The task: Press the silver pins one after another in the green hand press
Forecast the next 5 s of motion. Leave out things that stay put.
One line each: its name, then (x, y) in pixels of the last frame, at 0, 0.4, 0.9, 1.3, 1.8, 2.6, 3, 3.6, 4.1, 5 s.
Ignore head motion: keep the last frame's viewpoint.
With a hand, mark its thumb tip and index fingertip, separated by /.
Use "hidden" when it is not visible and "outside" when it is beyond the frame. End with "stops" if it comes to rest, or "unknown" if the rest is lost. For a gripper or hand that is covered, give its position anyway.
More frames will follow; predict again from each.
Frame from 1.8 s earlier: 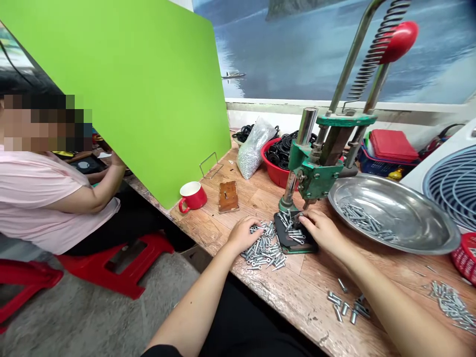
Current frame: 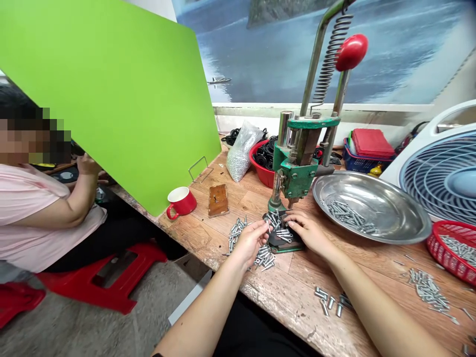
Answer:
press lever with red knob: (340, 94) (340, 94) (340, 94) (340, 94) (340, 94) (340, 94) (348, 151) (359, 225) (332, 208) hidden
silver pin: (266, 224) (276, 218) (286, 212) (286, 212) (288, 215) (290, 214) (291, 214) (289, 217) (288, 219) (283, 218)
left hand: (269, 225)/(271, 223) (278, 218)/(277, 218) (288, 212)/(286, 209) (287, 212)/(285, 210) (288, 217)/(287, 213) (289, 217)/(290, 215) (290, 217)/(290, 214) (289, 222)/(290, 212) (286, 223)/(290, 214) (248, 221)/(245, 221)
right hand: (290, 223)/(284, 222) (289, 225)/(282, 215) (289, 224)/(287, 208) (288, 223)/(287, 208) (284, 221)/(287, 207) (326, 200)/(323, 189) unknown

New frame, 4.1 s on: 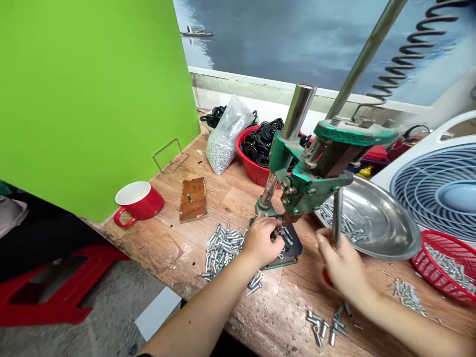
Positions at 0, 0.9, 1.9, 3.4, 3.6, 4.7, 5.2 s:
press lever with red knob: (337, 223) hidden (408, 70) stops
silver pin: hidden hidden (220, 220) (255, 293) (251, 279) (268, 235) (280, 226)
left hand: (280, 237)/(285, 225) (233, 231)/(228, 229) (220, 223)/(218, 218) (259, 298)/(260, 301) (254, 281)/(258, 274) (269, 237)/(269, 230) (285, 226)/(283, 219)

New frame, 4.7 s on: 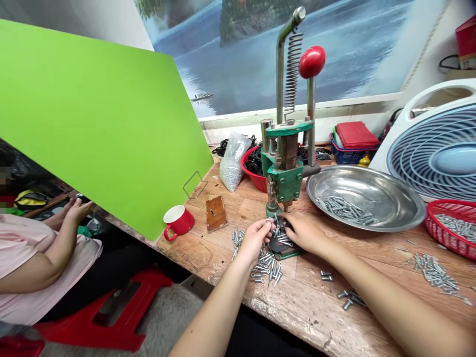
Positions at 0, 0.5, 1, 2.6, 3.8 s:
press lever with red knob: (312, 101) (312, 101) (312, 101) (348, 214) (370, 133)
silver pin: (273, 224) (283, 217) (285, 218) (285, 221) (284, 224)
left hand: (271, 223)/(274, 221) (284, 215)/(284, 212) (285, 219)/(288, 215) (284, 226)/(287, 217) (249, 237)/(252, 235)
right hand: (288, 228)/(279, 215) (288, 227)/(282, 208) (289, 226)/(282, 212) (342, 234)/(327, 224) (432, 115)/(433, 59)

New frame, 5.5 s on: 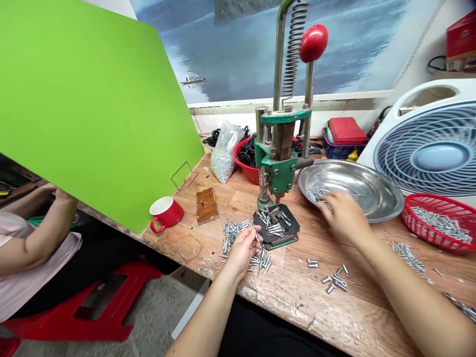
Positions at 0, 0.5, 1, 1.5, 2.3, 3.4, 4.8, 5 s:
silver pin: (257, 237) (261, 244) (267, 247) (266, 245) (265, 230) (274, 209) stops
left hand: (256, 230)/(260, 228) (260, 249)/(264, 240) (268, 255)/(270, 244) (267, 252)/(270, 242) (264, 229)/(267, 225) (276, 208)/(277, 204) (278, 212)/(279, 209) (279, 213)/(280, 208)
right hand: (318, 205)/(319, 203) (277, 220)/(271, 211) (276, 219)/(271, 211) (306, 233)/(305, 235) (277, 222)/(276, 219) (279, 219)/(275, 210) unknown

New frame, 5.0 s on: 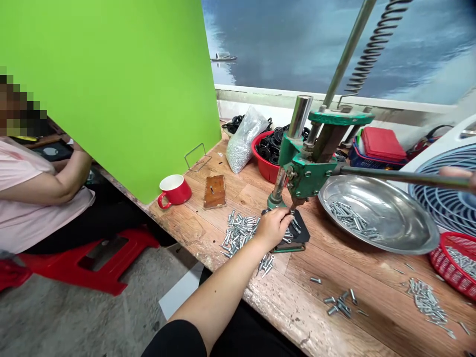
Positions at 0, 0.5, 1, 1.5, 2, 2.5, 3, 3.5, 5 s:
press lever with red knob: hidden hidden (355, 228) (344, 219) (321, 203) (327, 206) (325, 204) (331, 207) (473, 110)
left hand: (292, 217)/(294, 212) (292, 224)/(292, 211) (292, 221)/(292, 214) (293, 221)/(292, 214) (292, 221)/(291, 217) (292, 223)/(291, 214) (292, 223)/(292, 214) (293, 222)/(292, 216) (296, 229)/(291, 224)

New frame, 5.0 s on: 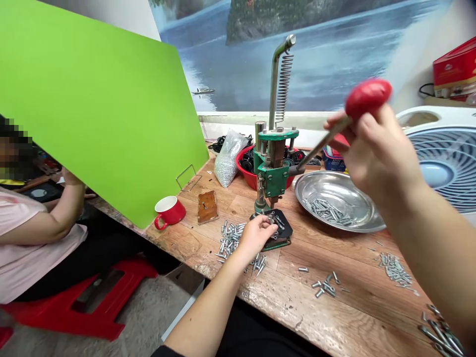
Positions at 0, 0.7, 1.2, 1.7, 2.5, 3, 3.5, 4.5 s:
press lever with red knob: (335, 132) (300, 108) (300, 108) (317, 200) (300, 197) (302, 202) (320, 119) (303, 105)
left hand: (276, 226)/(273, 223) (274, 227)/(274, 223) (272, 221)/(276, 216) (274, 217)/(276, 215) (276, 221)/(274, 213) (275, 220)/(271, 212) (274, 224)/(273, 221) (252, 235)/(248, 231)
right hand: (360, 119)/(346, 97) (329, 147)/(339, 125) (329, 67)/(318, 68) (295, 263)/(307, 255) (274, 230)/(282, 230) (281, 238)/(287, 241) (372, 72)/(332, 75) (357, 285)/(350, 276)

